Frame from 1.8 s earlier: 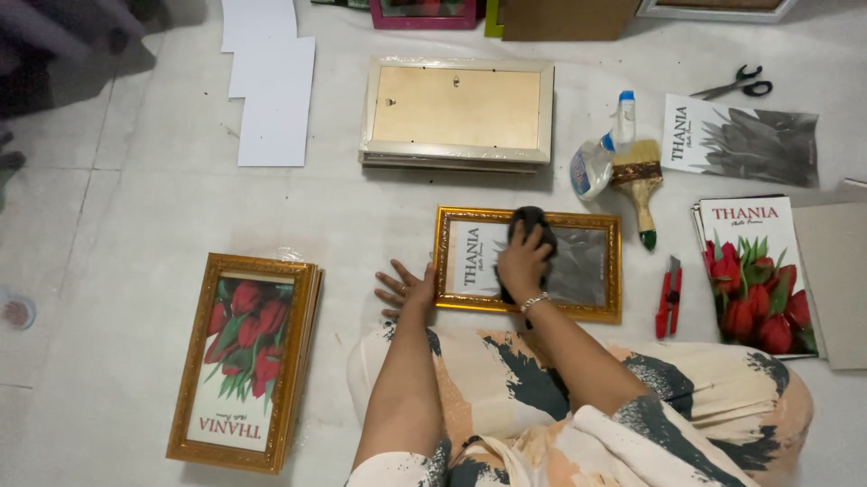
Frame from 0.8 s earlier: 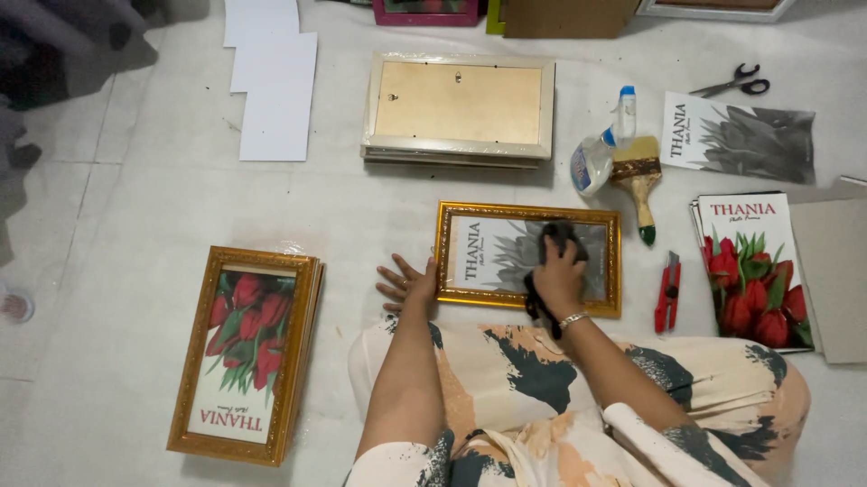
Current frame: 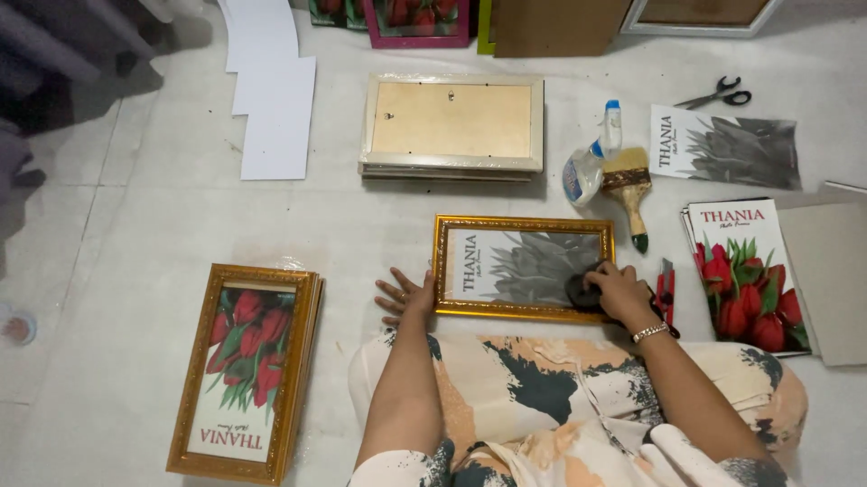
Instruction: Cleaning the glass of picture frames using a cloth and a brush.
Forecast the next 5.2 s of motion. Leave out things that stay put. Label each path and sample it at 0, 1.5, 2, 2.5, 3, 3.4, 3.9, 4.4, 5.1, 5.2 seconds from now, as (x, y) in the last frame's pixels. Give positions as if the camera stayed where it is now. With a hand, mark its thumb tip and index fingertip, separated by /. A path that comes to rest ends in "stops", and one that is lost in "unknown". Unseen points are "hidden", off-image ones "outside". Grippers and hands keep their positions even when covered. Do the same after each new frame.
black cloth with yellow patch: (587, 291) (457, 281) (563, 263) (492, 248) (527, 243) (569, 250) (448, 254) (586, 261) (465, 283) (505, 284)
right hand: (609, 296)/(590, 283) (460, 307)/(446, 280) (566, 267)/(558, 241) (485, 267)/(487, 235) (530, 255)/(519, 231) (557, 253)/(575, 228) (455, 276)/(438, 251) (586, 272)/(592, 241) (481, 301)/(464, 278) (519, 296)/(507, 275)

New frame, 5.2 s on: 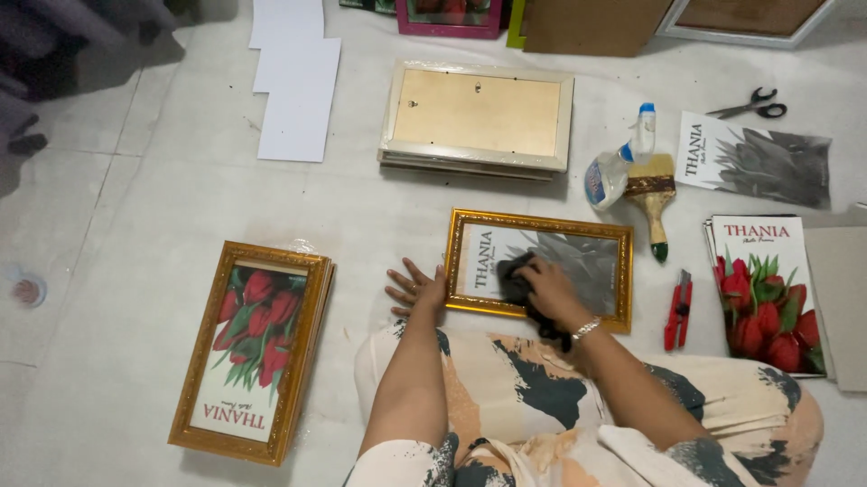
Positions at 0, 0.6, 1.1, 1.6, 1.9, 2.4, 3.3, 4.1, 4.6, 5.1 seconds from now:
black cloth with yellow patch: (518, 280) (498, 272) (555, 293) (506, 284) (452, 258) (605, 265) (482, 260) (516, 239) (535, 278) (554, 272)
right hand: (531, 294)/(520, 272) (504, 291)/(500, 266) (566, 301)/(554, 289) (505, 301)/(501, 281) (453, 277)/(443, 254) (609, 263)/(616, 236) (494, 278)/(475, 268) (498, 261)/(507, 228) (538, 300)/(526, 272) (538, 292)/(547, 263)

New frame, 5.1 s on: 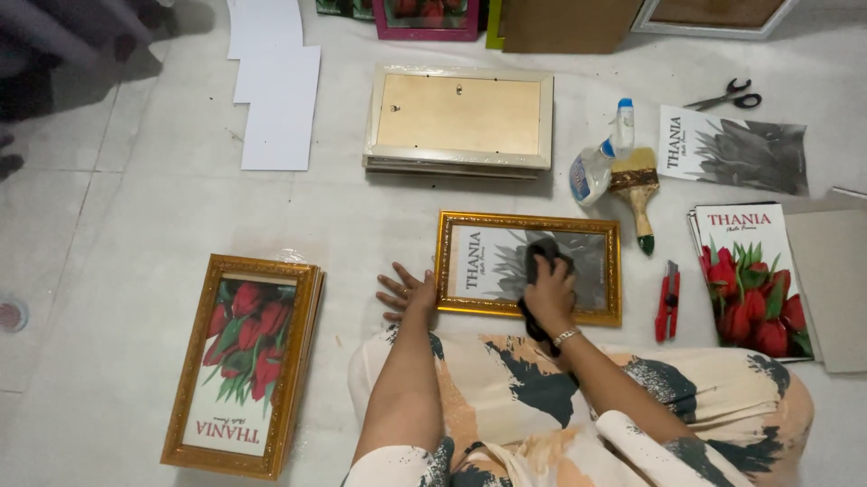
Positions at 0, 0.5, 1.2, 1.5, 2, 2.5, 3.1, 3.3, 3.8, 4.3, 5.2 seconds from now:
black cloth with yellow patch: (543, 266) (468, 288) (489, 279) (463, 261) (581, 269) (609, 272) (609, 272) (609, 272) (570, 269) (453, 280) (450, 268)
left hand: (425, 270)/(393, 267) (422, 269)/(394, 268) (424, 268)/(394, 267) (423, 266)/(394, 266) (425, 268)/(395, 268) (430, 270)/(393, 266) (413, 283)/(392, 273) (395, 282)/(372, 275) (421, 269)/(386, 271) stops
right hand: (530, 288)/(538, 259) (482, 305)/(468, 290) (494, 295)/(488, 279) (464, 282)/(453, 261) (583, 272)/(584, 248) (491, 276)/(498, 277) (330, 169)/(344, 150) (372, 240)/(379, 180) (547, 279)/(567, 249) (446, 304)/(433, 279) (450, 288)/(436, 272)

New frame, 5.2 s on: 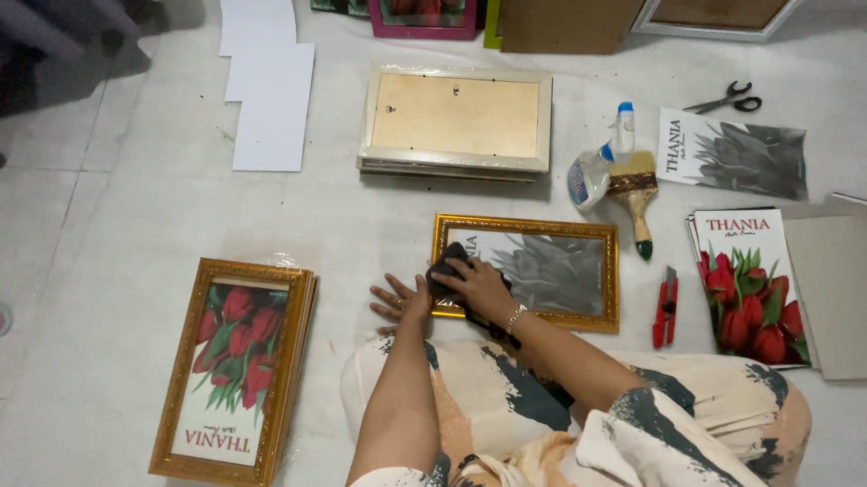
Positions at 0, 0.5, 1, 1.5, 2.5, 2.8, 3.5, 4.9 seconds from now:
black cloth with yellow patch: (451, 272) (564, 253) (492, 248) (565, 269) (573, 302) (530, 298) (569, 289) (560, 256)
right hand: (450, 292)/(435, 275) (565, 254)/(557, 225) (480, 262)/(489, 225) (565, 281)/(560, 247) (588, 303)/(571, 294) (538, 308)/(526, 296) (581, 290)/(571, 269) (549, 251)/(568, 226)

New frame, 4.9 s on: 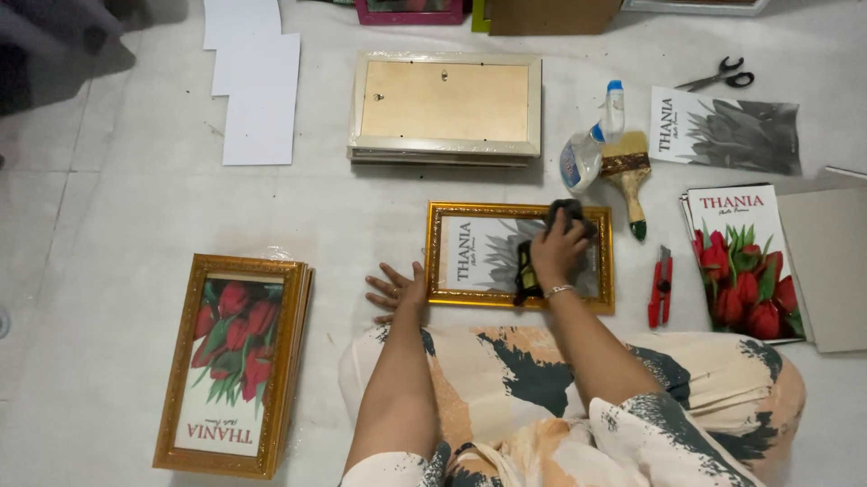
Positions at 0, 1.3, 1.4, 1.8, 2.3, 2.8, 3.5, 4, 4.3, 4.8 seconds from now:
black cloth with yellow patch: (553, 241) (491, 236) (457, 244) (530, 253) (488, 256) (535, 280) (443, 262) (585, 251) (490, 241) (454, 283)
left hand: (413, 261)/(380, 268) (416, 261)/(382, 266) (416, 261)/(383, 266) (415, 263)/(383, 267) (415, 263)/(382, 268) (415, 266)/(381, 269) (414, 265)/(382, 268) (421, 269)/(384, 263) (427, 263)/(418, 247) (423, 254)/(414, 244)
right hand: (542, 236)/(560, 210) (482, 247)/(492, 211) (448, 259)/(442, 224) (535, 266)/(525, 229) (486, 270)/(490, 232) (546, 287)/(536, 267) (446, 277)/(430, 260) (590, 252)/(601, 225) (490, 246)/(489, 218) (466, 303)/(446, 291)

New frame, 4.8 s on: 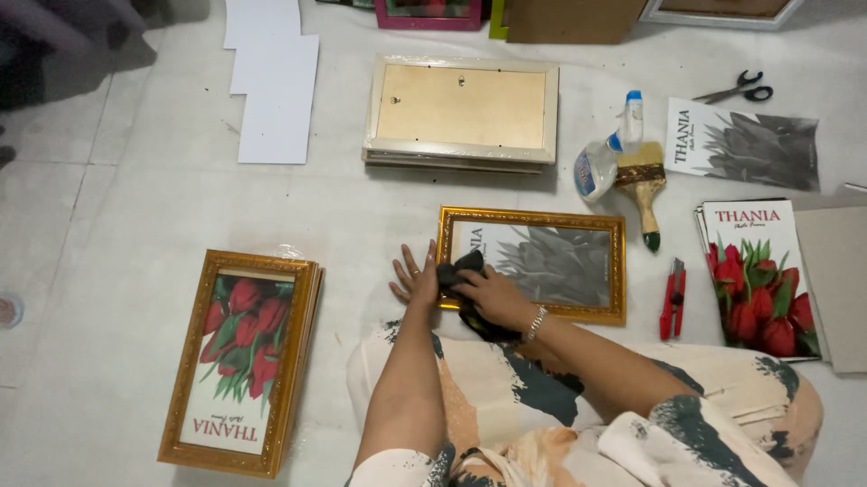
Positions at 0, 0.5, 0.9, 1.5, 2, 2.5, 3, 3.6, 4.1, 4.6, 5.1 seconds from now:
black cloth with yellow patch: (466, 280) (480, 224) (499, 289) (513, 266) (599, 254) (588, 283) (508, 302) (475, 276) (531, 235) (552, 275) (568, 291)
gold frame with gray tulip print: (531, 264) (531, 264) (531, 264) (531, 264) (531, 264) (521, 270) (538, 284) (531, 276) stops
left hand: (436, 250)/(427, 240) (439, 255)/(430, 241) (444, 257)/(431, 243) (437, 258)/(430, 244) (434, 259)/(432, 246) (444, 268)/(427, 264) (447, 284)/(442, 282) (437, 274)/(448, 268) (445, 276)/(455, 268) stops
right hand: (477, 300)/(458, 288) (484, 244)/(475, 228) (513, 310)/(495, 298) (519, 290)/(501, 268) (598, 260)/(601, 235) (589, 294)/(592, 261) (521, 328)/(500, 301) (483, 304)/(460, 284) (532, 241)/(521, 217) (559, 291)/(545, 265) (559, 314)/(555, 285)

